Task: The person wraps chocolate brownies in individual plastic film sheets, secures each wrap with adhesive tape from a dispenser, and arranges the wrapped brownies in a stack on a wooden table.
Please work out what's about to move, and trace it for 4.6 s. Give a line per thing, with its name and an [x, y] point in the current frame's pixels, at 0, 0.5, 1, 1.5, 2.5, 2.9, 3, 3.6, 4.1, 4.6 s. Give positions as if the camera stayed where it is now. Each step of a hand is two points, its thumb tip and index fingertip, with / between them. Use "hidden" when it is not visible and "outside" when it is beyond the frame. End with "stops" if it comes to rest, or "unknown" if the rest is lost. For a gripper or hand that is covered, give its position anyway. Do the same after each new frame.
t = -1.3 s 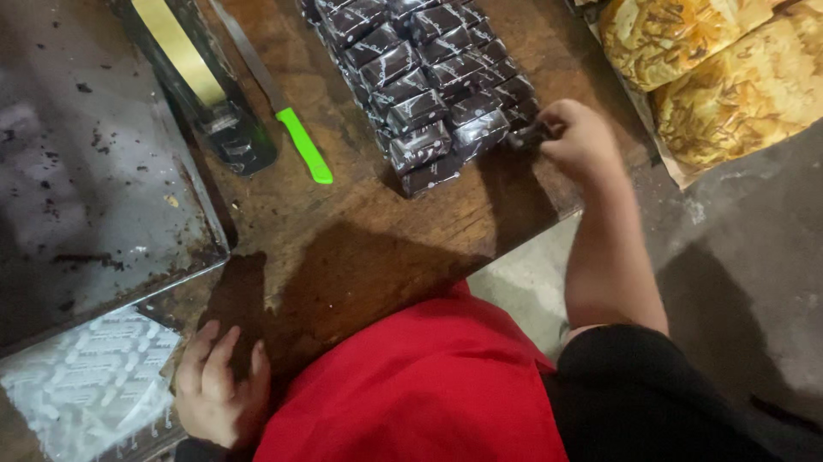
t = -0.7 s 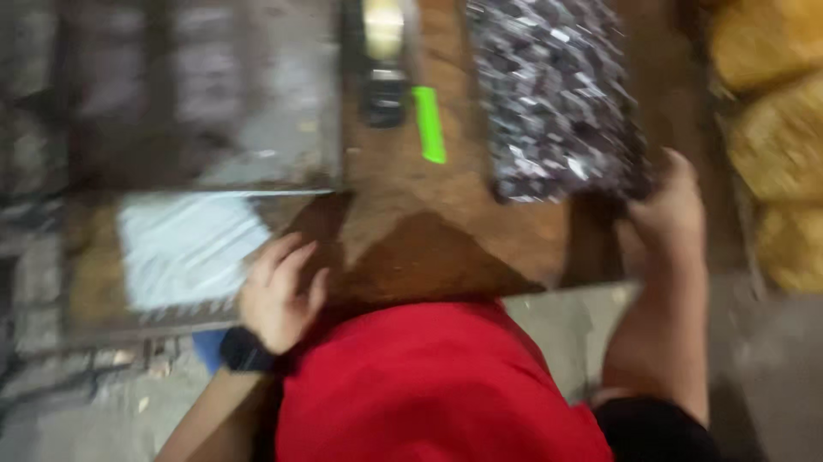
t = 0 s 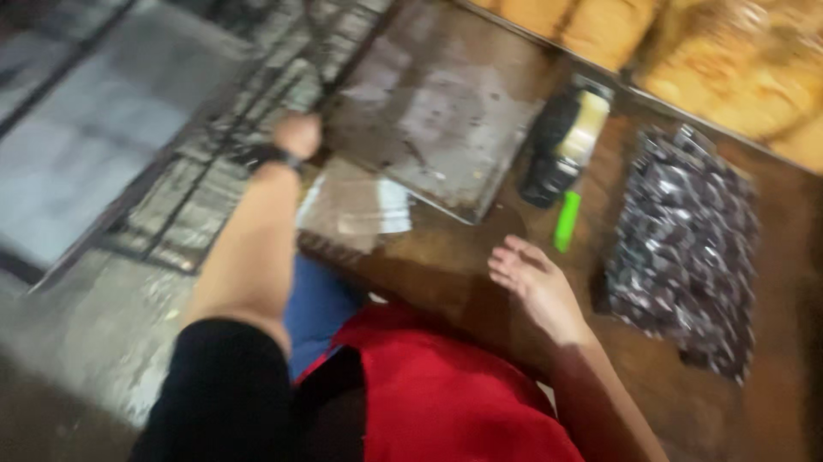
metal baking tray with crumbs: [435, 105] [451, 97] [446, 131] [407, 221] [336, 204] [95, 185] outside hidden hidden hidden
left hand: [317, 120]/[315, 124] [327, 94]/[330, 103] [367, 197]/[380, 199] [240, 331]/[295, 292] outside/[77, 304] outside outside unknown
right hand: [516, 260]/[513, 240] [496, 187]/[493, 187] [478, 282]/[470, 261] [469, 458]/[431, 391] [554, 425]/[510, 380] [357, 294]/[323, 305] [252, 190]/[275, 231] [373, 261]/[374, 254] [532, 253]/[538, 240] [455, 294]/[449, 262]

